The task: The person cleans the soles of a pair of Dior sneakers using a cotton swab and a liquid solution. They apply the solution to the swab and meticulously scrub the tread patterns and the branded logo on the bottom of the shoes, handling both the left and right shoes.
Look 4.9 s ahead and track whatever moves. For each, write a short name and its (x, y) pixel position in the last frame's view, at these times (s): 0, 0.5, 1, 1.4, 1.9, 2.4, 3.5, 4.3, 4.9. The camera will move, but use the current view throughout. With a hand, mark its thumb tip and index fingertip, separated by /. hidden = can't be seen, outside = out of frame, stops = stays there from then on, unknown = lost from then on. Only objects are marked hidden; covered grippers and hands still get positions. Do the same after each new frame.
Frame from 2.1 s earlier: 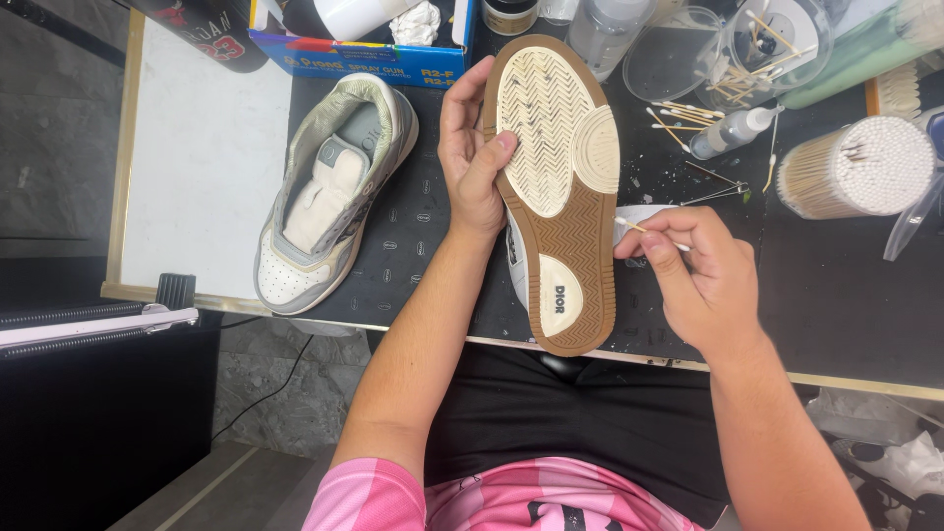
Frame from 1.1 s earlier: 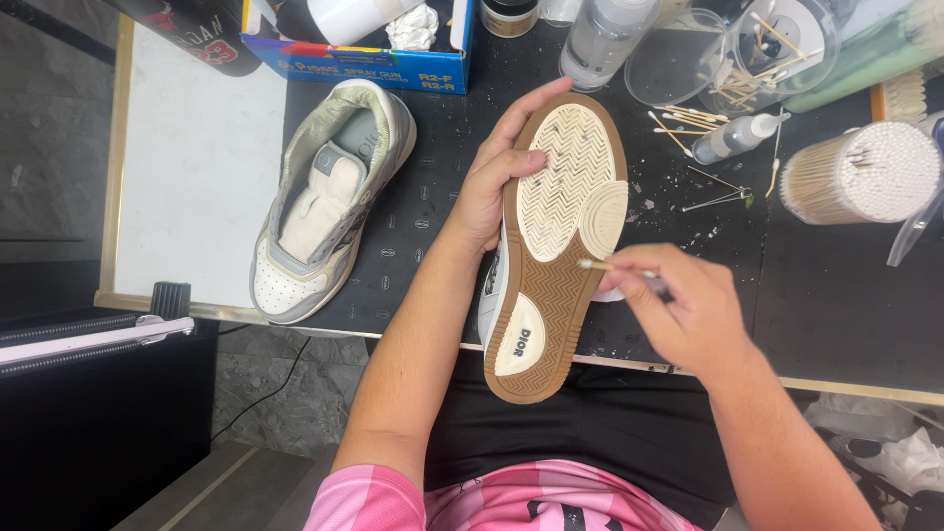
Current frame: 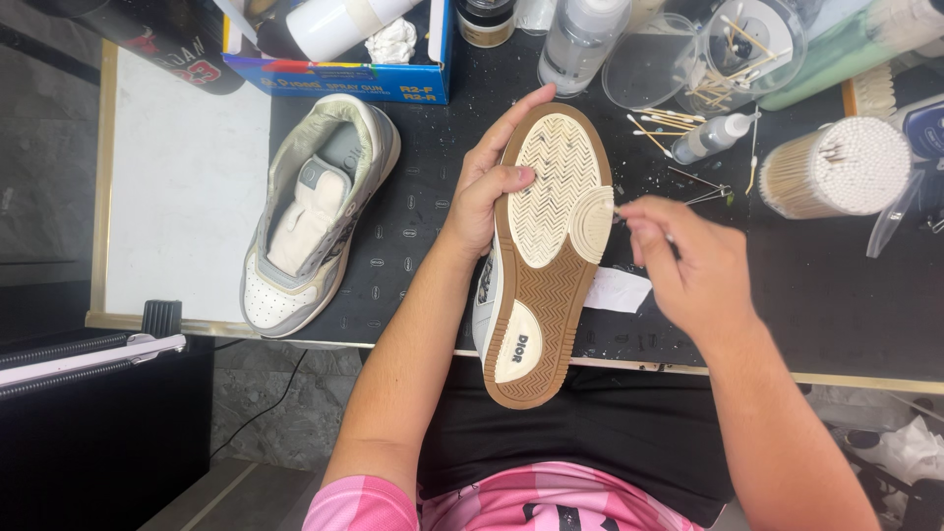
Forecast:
grey Dior sneaker with brown sole and paper tag: (543, 254) (543, 254) (543, 256) (548, 256) (524, 236) (528, 229) (493, 225) (535, 223) (524, 238)
wooden cotton swab: (637, 221) (612, 243) (622, 242) (677, 238) (688, 239) (698, 247) (719, 257) (701, 263) (701, 263)
white foam pump bottle: (347, 22) (347, 22) (347, 22) (347, 22) (347, 22) (347, 22) (347, 22) (347, 22) outside
left hand: (527, 177)/(543, 90) (528, 171)/(542, 89) (510, 154)/(544, 94) (528, 194)/(543, 91) (494, 185)/(536, 62) (517, 185)/(557, 59) (511, 124)/(504, 65) (560, 289)/(565, 232) (370, 39)/outside
right hand: (637, 221)/(628, 207) (615, 250)/(606, 236) (629, 245)/(623, 235) (678, 248)/(682, 229) (685, 243)/(690, 234) (699, 249)/(694, 248) (753, 282)/(758, 276) (709, 291)/(715, 285) (716, 289)/(718, 287)

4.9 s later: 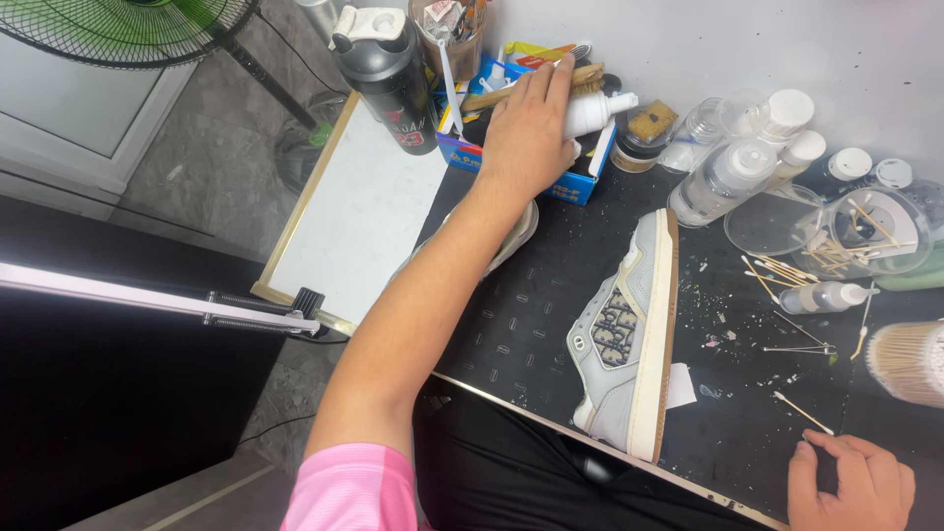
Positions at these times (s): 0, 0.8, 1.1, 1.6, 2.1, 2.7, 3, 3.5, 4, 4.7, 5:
wooden cotton swab: (804, 413) (804, 413) (804, 413) (804, 413) (804, 413) (804, 413) (788, 412) (753, 424) (775, 429) (795, 406) (799, 390)
white foam pump bottle: (583, 114) (581, 77) (581, 82) (572, 125) stops
long wooden brush: (534, 89) (554, 55) (558, 64) (573, 91) stops
left hand: (568, 143)/(566, 52) (566, 108)/(563, 37) (563, 117)/(564, 46) (505, 84)/(502, 73) (651, 286)/(655, 260) (771, 317)/(768, 320) (787, 404)/(790, 384) (755, 433)/(756, 428) (802, 436)/(795, 433) (814, 408)/(801, 400) (823, 402)/(806, 391)
right hand: (809, 450)/(813, 449) (812, 456)/(814, 451) (806, 449)/(810, 449) (806, 440)/(811, 440) (827, 364)/(836, 354) (848, 427)/(866, 412) (813, 429)/(829, 420) (775, 434)/(795, 431) (806, 440)/(831, 427) (801, 407)/(831, 392) (823, 399)/(851, 400)

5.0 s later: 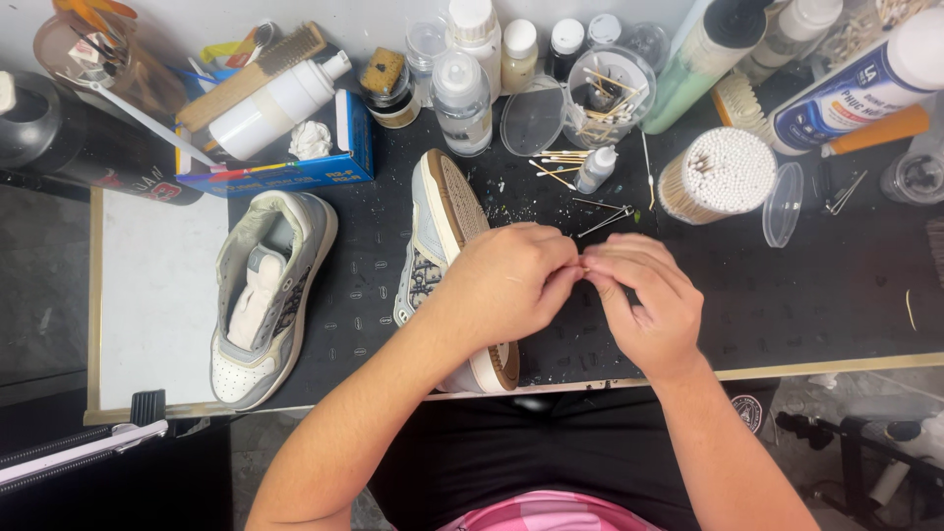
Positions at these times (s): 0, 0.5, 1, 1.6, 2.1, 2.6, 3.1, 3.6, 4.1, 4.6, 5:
grey Dior sneaker with brown sole and paper tag: (447, 251) (447, 251) (447, 251) (447, 251) (442, 271) (417, 251) (437, 250) (439, 248) (446, 247) stops
wooden cotton swab: (581, 263) (689, 235) (667, 237) (550, 274) (551, 291) (523, 288) (501, 249) (493, 253) (489, 249) (483, 247) (476, 235)
left hand: (577, 272)/(564, 268) (576, 269)/(568, 268) (642, 108)/(637, 83) (522, 287)/(521, 280) (437, 286)/(370, 225) (419, 294)/(342, 228) (445, 310)/(362, 234) (452, 313)/(365, 233) (464, 310)/(372, 232) stops
right hand: (591, 265)/(603, 256) (688, 230)/(707, 216) (661, 245)/(692, 227) (550, 281)/(547, 276) (545, 295)/(555, 289) (517, 296)/(526, 287) (492, 257)/(502, 248) (478, 260)/(487, 253) (474, 258)/(476, 249) (470, 257)/(473, 247) (471, 254)/(478, 238)

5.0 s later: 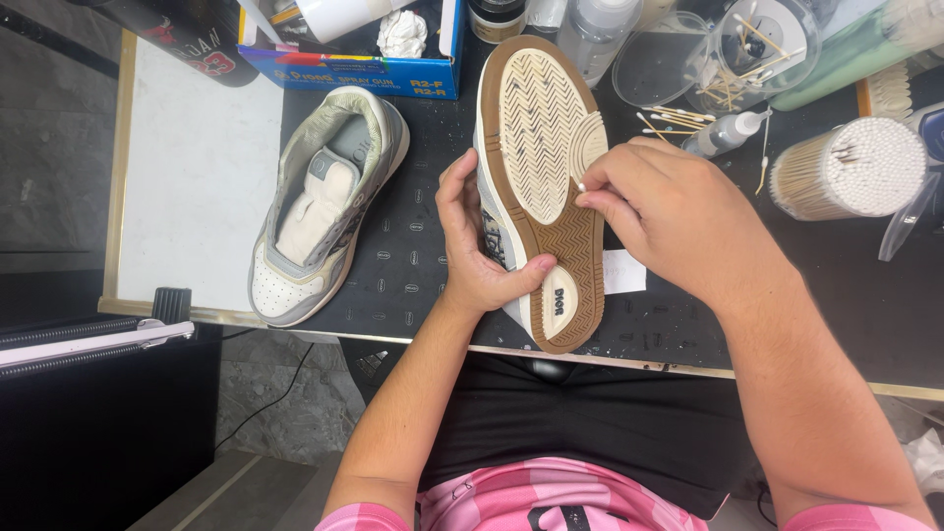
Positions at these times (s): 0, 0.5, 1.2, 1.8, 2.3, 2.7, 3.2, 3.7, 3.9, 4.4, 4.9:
wooden cotton swab: (580, 184) (578, 178) (572, 177) (599, 169) (583, 183) (572, 180) stops
right hand: (584, 204)/(599, 187) (577, 196)/(587, 176) (573, 195)/(581, 181) (593, 180)/(607, 168) (584, 192)/(599, 181) (577, 194)/(587, 185) (588, 185)/(600, 179) (590, 184)/(594, 177) (588, 185)/(588, 180) (574, 188)/(582, 184) (588, 189)/(585, 176)

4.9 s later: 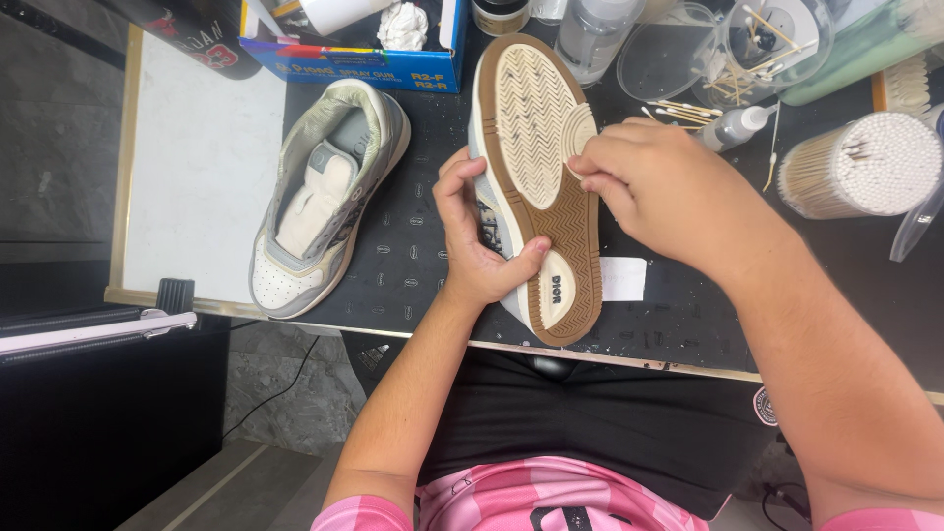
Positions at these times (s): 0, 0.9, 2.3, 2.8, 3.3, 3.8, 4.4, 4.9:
grey Dior sneaker with brown sole and paper tag: (537, 190) (540, 186) (539, 188) (538, 187) (500, 209) (519, 196) (590, 237) (584, 286)
wooden cotton swab: (572, 171) (596, 185) (626, 200) (641, 222) (643, 235) (661, 229) (692, 221) (692, 221)
left hand: (547, 242)/(478, 163) (546, 244)/(479, 163) (541, 240)/(475, 164) (544, 237)/(474, 160) (527, 238)/(586, 200) (498, 250)/(521, 146) (575, 286)/(521, 168) (571, 318)/(528, 217)
right hand: (587, 181)/(584, 168) (597, 187)/(613, 187) (629, 208)/(654, 194) (640, 224)/(661, 214) (648, 239)/(665, 238) (662, 232)/(680, 231) (603, 295)/(635, 199) (637, 262)/(608, 232)

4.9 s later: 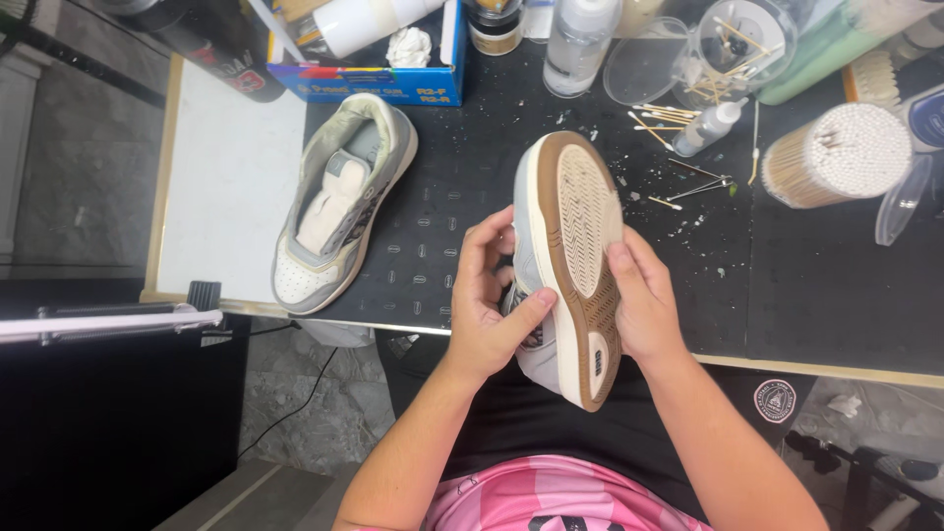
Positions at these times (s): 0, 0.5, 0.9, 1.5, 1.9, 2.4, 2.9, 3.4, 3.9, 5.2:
grey Dior sneaker with brown sole and paper tag: (568, 268) (548, 278) (512, 267) (509, 266) (503, 258) (498, 255) stops
wooden cotton swab: (665, 202) (665, 202) (657, 200) (644, 200) (632, 209) (599, 188) (583, 188) (592, 194) (582, 201) (599, 210)
left hand: (553, 291)/(511, 204) (529, 264)/(510, 177) (536, 248)/(554, 164) (545, 227)/(565, 175) (527, 252)/(553, 173) (575, 241)/(547, 173) (573, 239)/(545, 172) (575, 242)/(541, 173) (571, 243)/(525, 175) (513, 389)/(500, 392)
right hand: (618, 246)/(592, 222) (593, 285)/(598, 255) (651, 224)/(662, 208) (652, 209)/(654, 196) (642, 216)/(651, 208) (594, 197)/(598, 181) (588, 198)/(595, 191) (588, 204)/(603, 182) (572, 208)/(582, 198) (610, 221)/(619, 213)

